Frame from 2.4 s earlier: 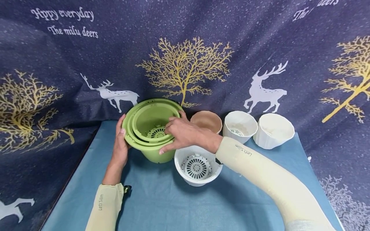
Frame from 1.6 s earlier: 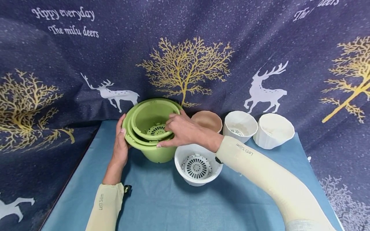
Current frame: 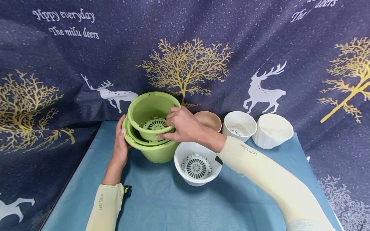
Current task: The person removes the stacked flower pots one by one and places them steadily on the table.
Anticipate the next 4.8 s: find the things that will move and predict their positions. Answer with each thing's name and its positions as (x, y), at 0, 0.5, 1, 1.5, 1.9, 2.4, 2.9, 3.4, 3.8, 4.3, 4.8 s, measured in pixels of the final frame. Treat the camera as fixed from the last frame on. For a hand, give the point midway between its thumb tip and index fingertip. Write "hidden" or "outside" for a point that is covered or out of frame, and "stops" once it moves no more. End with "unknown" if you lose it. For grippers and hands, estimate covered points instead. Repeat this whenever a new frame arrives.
small green flower pot: (155, 117) (156, 115) (157, 113) (160, 110) (163, 108) (171, 106) (181, 107) (191, 110) (197, 114) (209, 118) (218, 123)
right hand: (165, 136) (167, 134) (169, 133) (170, 130) (173, 130) (181, 128) (190, 130) (198, 134) (206, 141) (218, 146) (227, 151)

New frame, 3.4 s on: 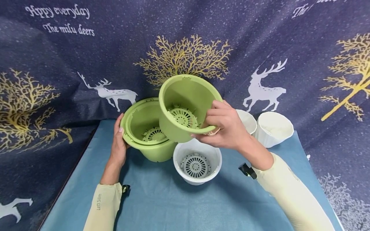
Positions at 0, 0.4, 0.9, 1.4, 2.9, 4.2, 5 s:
small green flower pot: (189, 108) (196, 113) (208, 117) (217, 123) (248, 135) (256, 145) (255, 150)
right hand: (197, 134) (204, 141) (217, 146) (226, 151) (256, 163) (264, 173) (257, 176)

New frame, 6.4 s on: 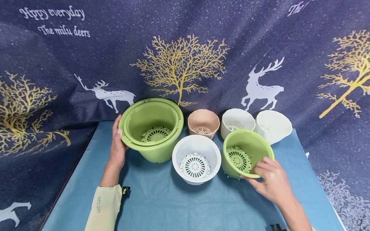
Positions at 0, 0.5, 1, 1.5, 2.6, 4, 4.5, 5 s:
right hand: (247, 177) (245, 178) (246, 179) (244, 179) (242, 174) (239, 162) (234, 159) (229, 155)

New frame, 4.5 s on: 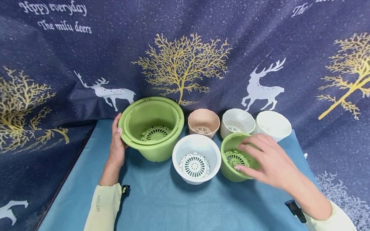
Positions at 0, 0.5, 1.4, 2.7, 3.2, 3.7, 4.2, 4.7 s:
right hand: (236, 159) (231, 155) (214, 153) (191, 147) (180, 143) (171, 141) (166, 143) (163, 146)

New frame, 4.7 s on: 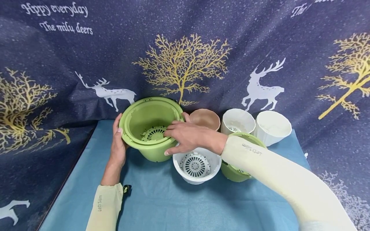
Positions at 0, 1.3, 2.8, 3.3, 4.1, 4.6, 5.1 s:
right hand: (164, 146) (160, 147) (164, 148) (164, 144) (165, 140) (165, 137) (166, 135)

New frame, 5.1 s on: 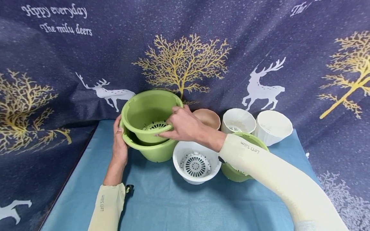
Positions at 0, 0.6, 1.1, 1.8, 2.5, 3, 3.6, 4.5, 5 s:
medium green flower pot: (152, 117) (153, 115) (153, 114) (154, 111) (156, 107) (161, 104) (169, 103) (189, 105) (201, 108)
right hand: (166, 135) (167, 133) (169, 132) (169, 131) (172, 128) (180, 127) (187, 129) (207, 132) (220, 136)

